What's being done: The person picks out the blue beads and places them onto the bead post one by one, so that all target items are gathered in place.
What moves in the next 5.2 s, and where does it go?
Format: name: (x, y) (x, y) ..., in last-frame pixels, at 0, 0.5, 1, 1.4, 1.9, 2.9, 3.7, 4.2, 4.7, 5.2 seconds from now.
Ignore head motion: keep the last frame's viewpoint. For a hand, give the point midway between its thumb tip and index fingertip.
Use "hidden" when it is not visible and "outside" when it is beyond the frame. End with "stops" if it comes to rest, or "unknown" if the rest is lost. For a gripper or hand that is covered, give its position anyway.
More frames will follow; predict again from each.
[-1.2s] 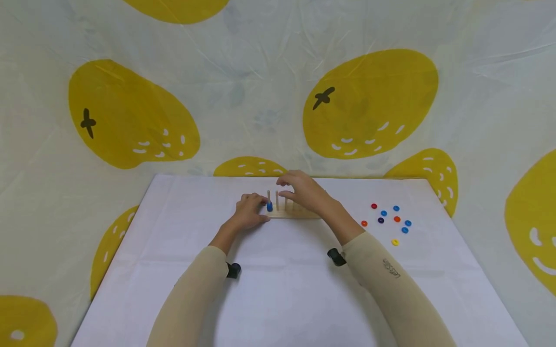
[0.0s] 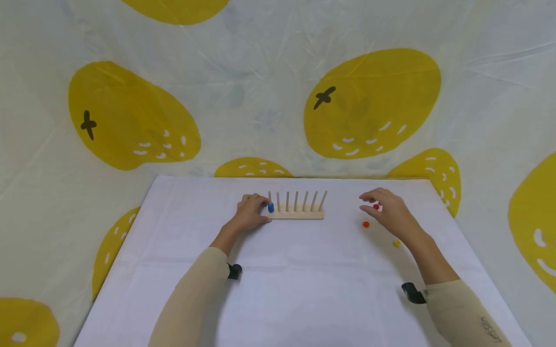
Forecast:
blue bead: (407, 231) (407, 231) (407, 231) (407, 231) (406, 232) (389, 216) (338, 191) (303, 186) (276, 187) (268, 191)
right hand: (368, 205) (404, 219) (412, 231) (412, 234) (411, 234) (394, 220) (344, 194) (308, 188) (281, 190) (273, 194)

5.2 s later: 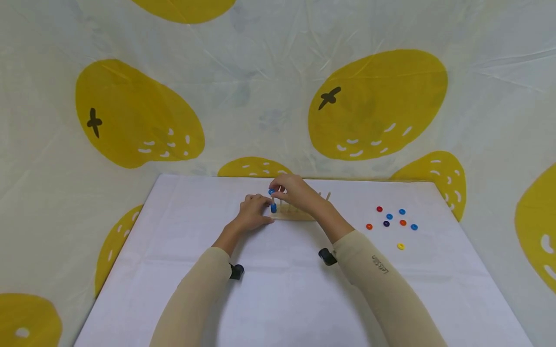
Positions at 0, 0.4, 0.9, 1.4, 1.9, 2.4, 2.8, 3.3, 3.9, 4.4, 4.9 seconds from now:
blue bead: (271, 191) (272, 193) (273, 194) (272, 194) (273, 204) stops
right hand: (276, 193) (276, 195) (277, 196) (278, 196) (281, 195) (299, 193) (333, 195) (380, 200) (419, 214) (420, 227) (419, 229)

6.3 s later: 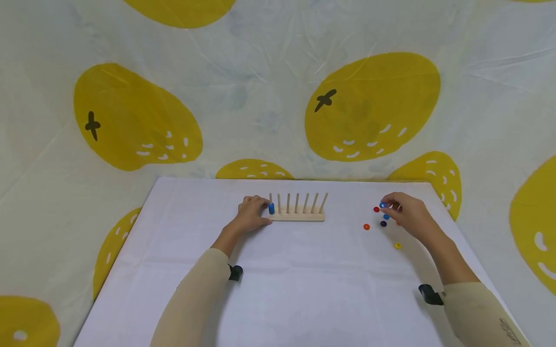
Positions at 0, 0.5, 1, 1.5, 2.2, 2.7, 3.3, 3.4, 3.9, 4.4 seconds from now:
blue bead: (383, 205) (358, 195) (331, 188) (307, 187) (277, 189) (270, 193) (271, 195) (270, 195) (271, 195) (271, 204)
right hand: (388, 209) (364, 199) (336, 190) (311, 190) (282, 191) (274, 195) stops

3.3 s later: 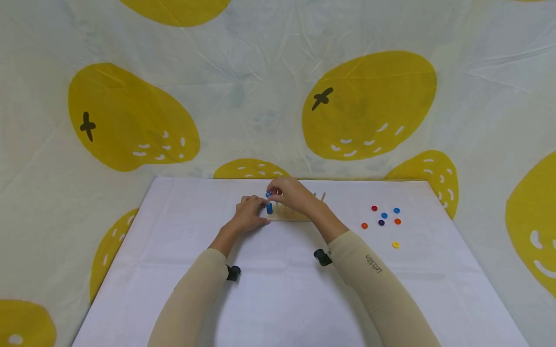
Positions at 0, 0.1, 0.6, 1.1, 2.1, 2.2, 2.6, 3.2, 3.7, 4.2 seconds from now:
right hand: (273, 197) (273, 197) (274, 197) (277, 195) (345, 203) (354, 205) (387, 210) (390, 216) stops

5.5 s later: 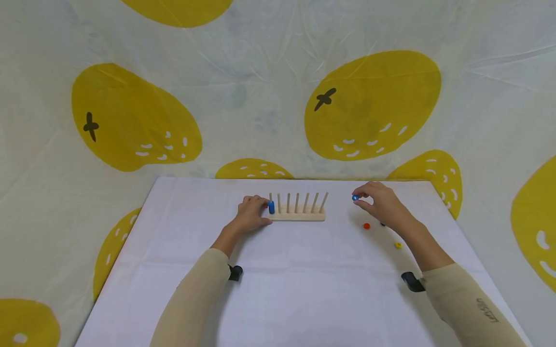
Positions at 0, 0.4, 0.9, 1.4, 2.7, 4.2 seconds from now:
blue bead: (355, 198) (330, 194) (297, 194) (276, 192) (270, 194) (271, 201)
right hand: (361, 201) (336, 197) (302, 197) (280, 194) (274, 196) (283, 192)

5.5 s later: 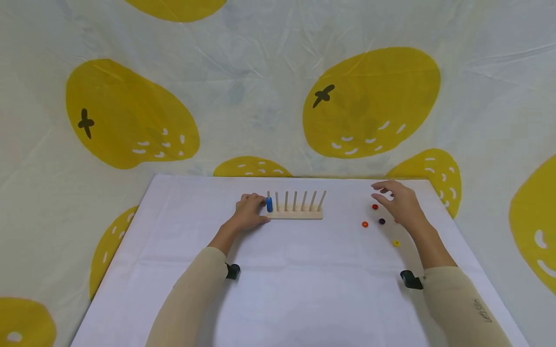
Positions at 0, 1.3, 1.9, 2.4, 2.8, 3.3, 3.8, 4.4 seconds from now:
blue bead: hidden (397, 209) (398, 208) (399, 206) (393, 203) (370, 190) (338, 183) (296, 184)
right hand: (379, 193) (403, 210) (403, 212) (404, 210) (397, 205) (374, 192) (342, 186) (301, 187)

